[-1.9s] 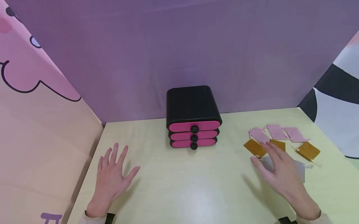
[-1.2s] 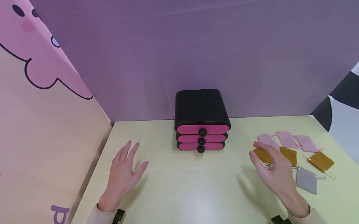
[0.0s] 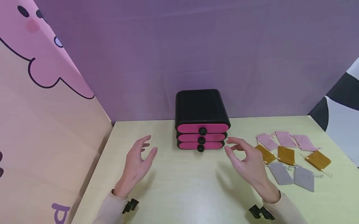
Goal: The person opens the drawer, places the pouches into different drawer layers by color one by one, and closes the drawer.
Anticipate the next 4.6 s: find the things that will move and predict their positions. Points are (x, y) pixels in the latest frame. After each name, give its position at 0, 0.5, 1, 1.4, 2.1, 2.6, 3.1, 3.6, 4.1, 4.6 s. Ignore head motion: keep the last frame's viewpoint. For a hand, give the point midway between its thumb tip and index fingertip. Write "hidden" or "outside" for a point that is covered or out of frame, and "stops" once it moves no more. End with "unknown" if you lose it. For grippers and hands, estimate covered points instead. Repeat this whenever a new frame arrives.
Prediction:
left hand: (162, 141) (167, 136) (172, 132) (178, 129) (185, 122) stops
right hand: (232, 143) (223, 140) (218, 138) (213, 135) (209, 133) (209, 133) (209, 136) (210, 138) (211, 141) (211, 144)

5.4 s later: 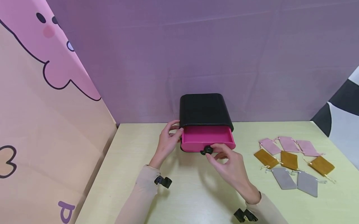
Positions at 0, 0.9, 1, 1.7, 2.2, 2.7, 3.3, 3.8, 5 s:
right hand: (214, 150) (215, 157) (215, 157) (216, 159) (222, 160) (232, 162) (244, 164) (255, 166) (278, 168)

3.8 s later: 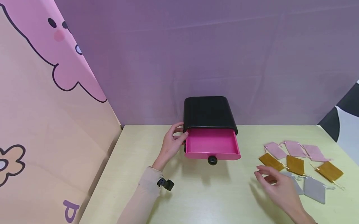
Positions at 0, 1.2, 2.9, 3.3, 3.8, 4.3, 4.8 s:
gray drawstring pouch: (293, 183) (293, 183) hidden (286, 184) (287, 184) (285, 179) (284, 176)
right hand: (259, 170) (284, 172) unknown

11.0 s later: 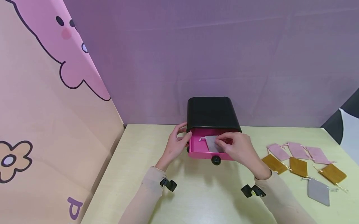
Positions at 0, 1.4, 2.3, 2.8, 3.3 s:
right hand: (222, 140) (241, 137) (252, 146) (260, 154) (271, 163)

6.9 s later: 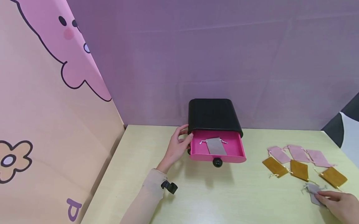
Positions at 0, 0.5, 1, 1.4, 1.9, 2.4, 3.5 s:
gray drawstring pouch: hidden hidden (306, 186) (301, 181) (294, 176) (287, 173) (275, 161)

